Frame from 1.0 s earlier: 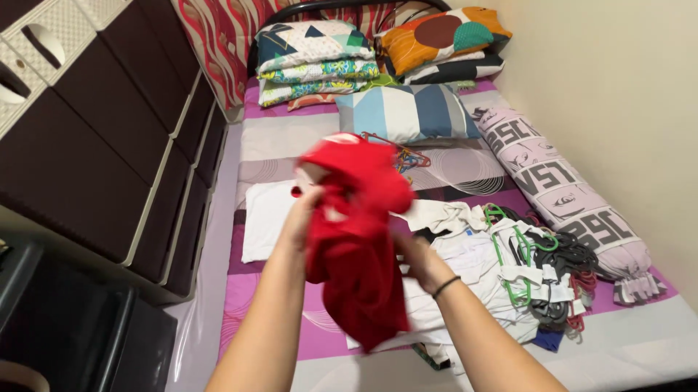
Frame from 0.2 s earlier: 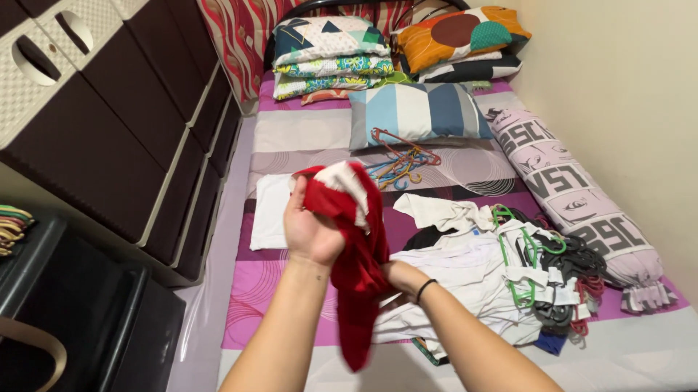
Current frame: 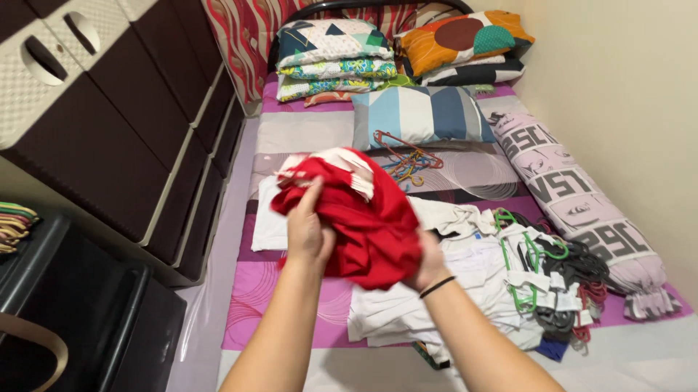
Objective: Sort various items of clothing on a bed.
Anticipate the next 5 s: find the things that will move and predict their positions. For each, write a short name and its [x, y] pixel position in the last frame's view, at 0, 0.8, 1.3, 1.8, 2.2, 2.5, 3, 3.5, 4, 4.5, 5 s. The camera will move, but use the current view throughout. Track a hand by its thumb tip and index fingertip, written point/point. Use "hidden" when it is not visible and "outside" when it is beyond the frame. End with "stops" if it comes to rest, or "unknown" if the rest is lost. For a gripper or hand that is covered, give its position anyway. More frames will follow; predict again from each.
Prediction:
red jersey with white print: [351, 221] [386, 204] [380, 286] [367, 234] [320, 231] [330, 213] [391, 199] [371, 203] [386, 219] [373, 201] [380, 208]
left hand: [312, 181]/[327, 168] [349, 184]/[339, 164] [342, 207]/[337, 217] [320, 206]/[324, 204] [335, 157]/[329, 171] [354, 134]/[356, 136] [385, 132]/[382, 81] [341, 135]/[338, 134] [322, 210]/[341, 209] [240, 137]/[260, 137] [267, 152]/[274, 145]
right hand: [406, 217]/[376, 210] [442, 178]/[437, 179] [391, 261]/[387, 248] [429, 179]/[424, 186] [397, 231]/[400, 233] [364, 255]/[368, 248] [385, 211]/[398, 197] [395, 159]/[384, 147] [422, 147]/[411, 138] [485, 173]/[474, 173] [500, 158]/[491, 143]

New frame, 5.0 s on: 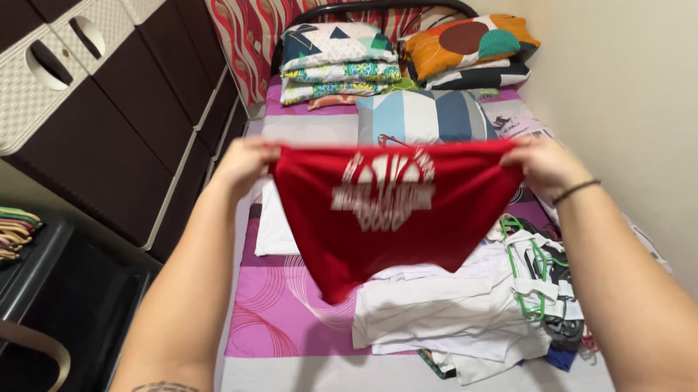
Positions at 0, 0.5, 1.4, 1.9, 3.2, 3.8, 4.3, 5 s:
red jersey with white print: [387, 207] [401, 152] [389, 210] [379, 307] [403, 156] [401, 160] [413, 176] [387, 229]
left hand: [277, 150]/[284, 143] [266, 149]/[282, 146] [281, 169]/[282, 162] [305, 260]/[308, 263] [243, 102]/[248, 93] [196, 101]/[169, 115] [203, 123]/[181, 125] [395, 182]/[390, 169]
right hand: [506, 159]/[496, 144] [532, 158]/[520, 137] [499, 180]/[496, 174] [460, 263]/[457, 251] [574, 129]/[594, 101] [633, 102]/[645, 99] [635, 120]/[646, 117] [399, 172]/[396, 167]

